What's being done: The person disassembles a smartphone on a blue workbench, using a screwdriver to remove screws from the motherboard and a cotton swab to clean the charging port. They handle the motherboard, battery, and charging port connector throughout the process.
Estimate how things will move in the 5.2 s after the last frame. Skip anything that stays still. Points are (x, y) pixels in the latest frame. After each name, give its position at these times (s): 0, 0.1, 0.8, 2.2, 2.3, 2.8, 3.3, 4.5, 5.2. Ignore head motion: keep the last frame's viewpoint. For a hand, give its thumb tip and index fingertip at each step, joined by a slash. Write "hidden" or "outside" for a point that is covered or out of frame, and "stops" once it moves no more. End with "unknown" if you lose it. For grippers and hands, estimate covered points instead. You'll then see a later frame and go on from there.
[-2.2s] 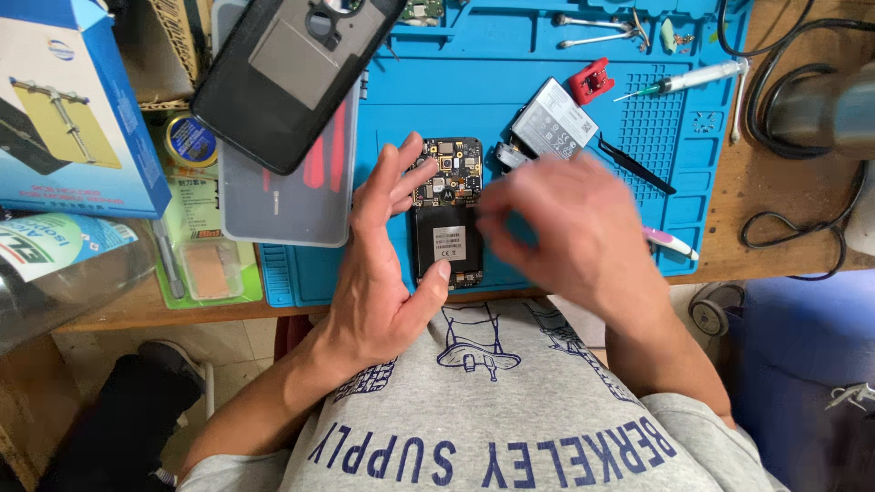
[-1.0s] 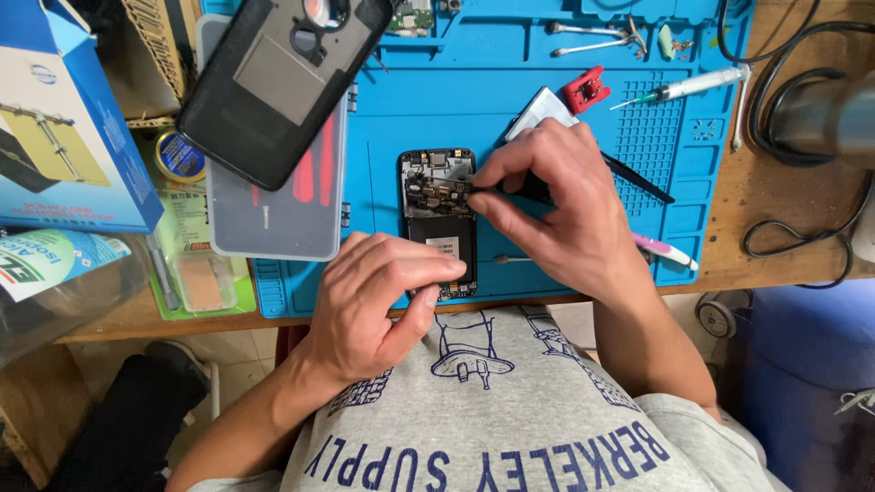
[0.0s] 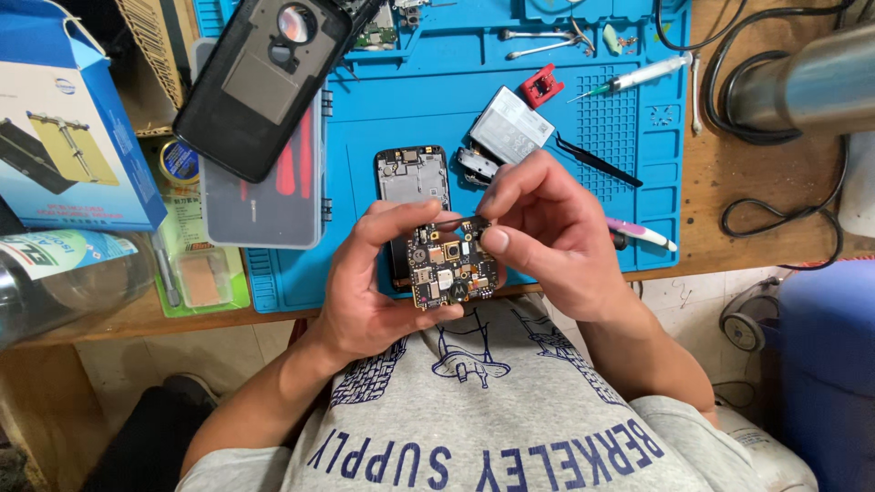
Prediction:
phone motherboard: (453, 264) (454, 265) (459, 252) (461, 255) (461, 254) (465, 269) (482, 253) (482, 271) (481, 261)
left hand: (458, 315)/(428, 210) (460, 316)/(432, 217) (438, 296)/(457, 181) (472, 300)/(416, 222) (471, 300)/(417, 220) (473, 290)/(445, 224) (495, 289)/(407, 188) (501, 309)/(451, 198) (487, 306)/(464, 220)
right hand: (487, 235)/(497, 211) (491, 238)/(501, 214) (503, 262)/(524, 229) (511, 252)/(532, 202) (509, 252)/(532, 201) (519, 275)/(465, 224) (530, 245)/(449, 202) (534, 253)/(439, 225) (516, 279)/(554, 242)

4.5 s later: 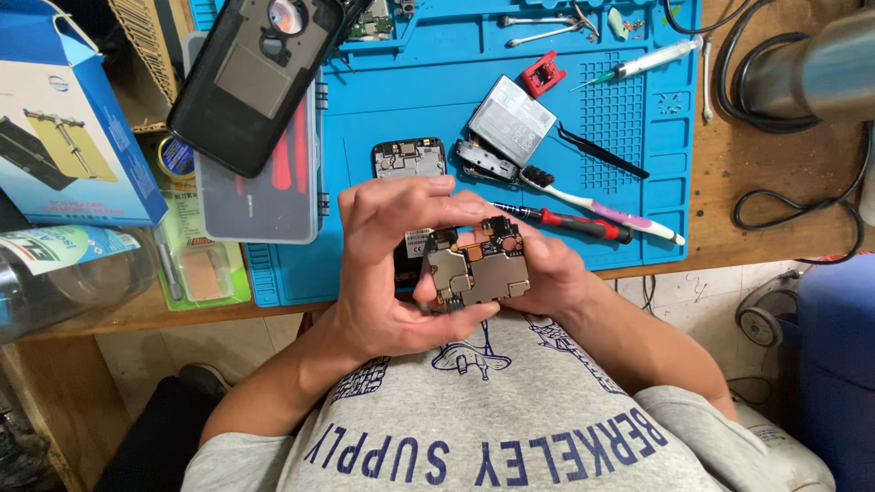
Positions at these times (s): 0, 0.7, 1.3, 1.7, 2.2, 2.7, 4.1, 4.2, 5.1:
phone motherboard: (477, 265) (472, 255) (453, 262) (460, 269) (462, 264) (463, 252) (431, 176) stops
black tweezers: (603, 153) (603, 153) (603, 153) (603, 153) (603, 153) (603, 153) (599, 155) (619, 149) (456, 272)
left hand: (497, 303)/(442, 190) (481, 301)/(457, 213) (422, 286)/(488, 200) (435, 287)/(495, 205) (440, 287)/(491, 202) (445, 279)/(483, 185) (450, 208)/(409, 129) (441, 213)/(405, 138) (411, 281)/(402, 279)
right hand: (531, 246)/(436, 218) (512, 273)/(552, 235) (510, 258)/(533, 270) (492, 275)/(532, 261) (498, 277)/(505, 264) (512, 251)/(519, 246) (614, 156)/(631, 154) (634, 155)/(645, 152) (452, 291)/(472, 263)

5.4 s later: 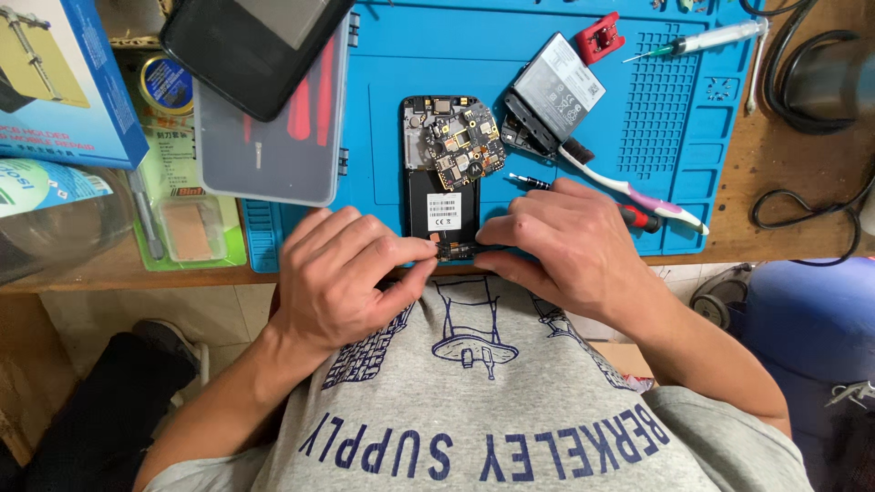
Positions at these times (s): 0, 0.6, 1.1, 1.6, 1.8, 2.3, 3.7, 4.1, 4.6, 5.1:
black tweezers: (492, 247) (480, 235) (482, 237) (479, 236) (479, 236) (497, 242) (557, 302) (589, 238) (546, 247) (504, 243)
small camera module with copper backing: (436, 236) (436, 236) (436, 236) (443, 240) (442, 239) (464, 233) (489, 207) (568, 200) (534, 245) (516, 238)
left hand: (436, 248)/(426, 253) (410, 235)/(414, 228) (405, 231)/(424, 237) (396, 237)/(422, 239) (394, 232)/(423, 238) (427, 248)/(435, 226) (537, 260)/(547, 221) (435, 340)/(485, 205) (514, 252)/(495, 229) (532, 253)/(516, 226)
right hand: (474, 258)/(491, 238) (469, 245)/(490, 226) (472, 244)/(485, 226) (463, 244)/(490, 227) (461, 240)/(493, 229) (512, 238)/(520, 256) (536, 277)/(502, 264) (564, 246)/(550, 219) (524, 260)/(528, 229) (523, 247)/(545, 227)

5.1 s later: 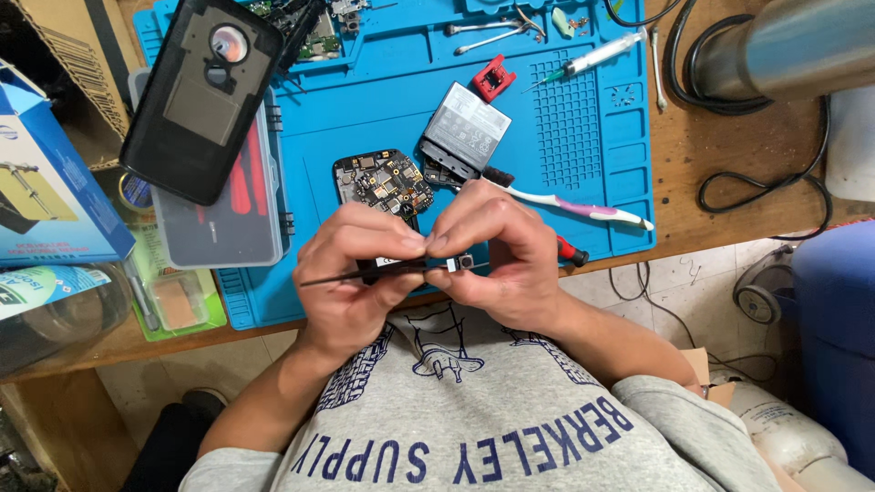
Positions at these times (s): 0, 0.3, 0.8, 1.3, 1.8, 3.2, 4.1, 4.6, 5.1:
black tweezers: (366, 272) (355, 258) (328, 242) (347, 271) (355, 296) stops
small camera module with copper backing: (461, 262) (446, 254) (423, 242) (432, 264) (439, 278) stops
white cotton swab: hidden (474, 264) (478, 266) (566, 255) (521, 284) (514, 293) stops
left hand: (423, 276)/(415, 253) (408, 264)/(402, 244) (382, 245)/(378, 231) (399, 256)/(387, 255) (402, 297)/(396, 272) stops
right hand: (423, 271)/(436, 251) (475, 233)/(481, 208) (500, 246)/(533, 252) (544, 255)/(533, 253) (483, 287)/(496, 276) (475, 290)/(485, 279) (471, 288)/(481, 276) stops

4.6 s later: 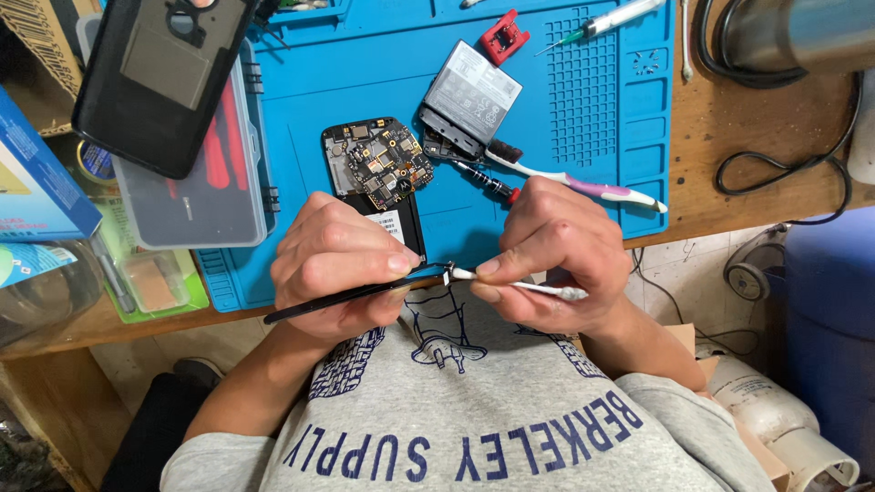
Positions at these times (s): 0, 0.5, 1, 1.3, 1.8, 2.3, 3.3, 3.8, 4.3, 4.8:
black tweezers: (353, 294) (351, 295) (332, 276) (295, 250) (307, 253) (326, 260) (321, 249) (364, 250) (369, 273) (375, 275)
small camera module with copper backing: (448, 273) (448, 274) (425, 271) (386, 273) (398, 277) (426, 277) (467, 244) (446, 241) (440, 245) (442, 249)
white cotton swab: (520, 284) (519, 282) (543, 252) (484, 261) hidden hidden hidden hidden hidden hidden
left hand: (400, 294)/(396, 266) (402, 296)/(394, 267) (377, 279)/(370, 260) (336, 265)/(335, 246) (347, 266)/(346, 250) (377, 271)/(370, 255) (346, 248)/(375, 246) (443, 263)/(425, 224) (431, 253)/(432, 230) (432, 258)/(437, 233)
right hand: (474, 278)/(487, 269) (472, 278)/(488, 268) (497, 255)/(514, 243) (479, 241)/(516, 248) (442, 284)/(451, 239) (426, 289)/(431, 257) (469, 254)/(465, 241) (441, 257)/(442, 233) (442, 251)/(429, 237) (430, 277)/(431, 250)

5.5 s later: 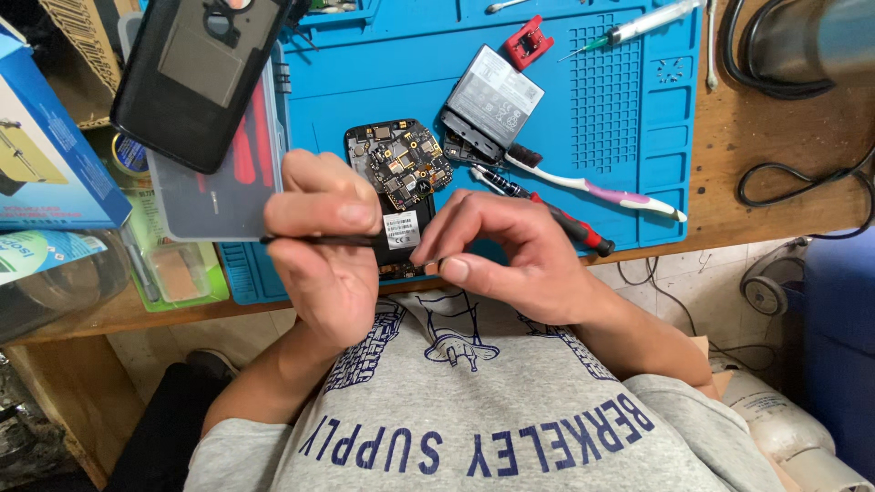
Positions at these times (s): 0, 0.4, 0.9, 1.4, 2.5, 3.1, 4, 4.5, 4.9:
black tweezers: (335, 241) (282, 298) (366, 284) (364, 259) (365, 251) (360, 246) (361, 255) (368, 260) (373, 267)
small camera module with copper backing: (437, 267) (438, 264) (453, 260) (457, 248) (462, 242) (460, 239) (459, 245) (461, 255) (466, 255)
left hand: (282, 251)/(358, 218) (299, 304)/(365, 255) (390, 295)/(413, 254) (413, 251)/(419, 242) (415, 255)/(416, 235) (418, 244)/(420, 230) (440, 258)/(436, 230) (447, 267)/(443, 240) (453, 271)/(451, 241)
right hand: (444, 265)/(446, 268) (447, 260)/(446, 268) (469, 257)/(461, 257) (473, 252)/(467, 253) (476, 239)/(477, 244) (455, 264)/(454, 211) (460, 258)/(461, 230) (468, 246)/(471, 253) (467, 248)/(482, 256)

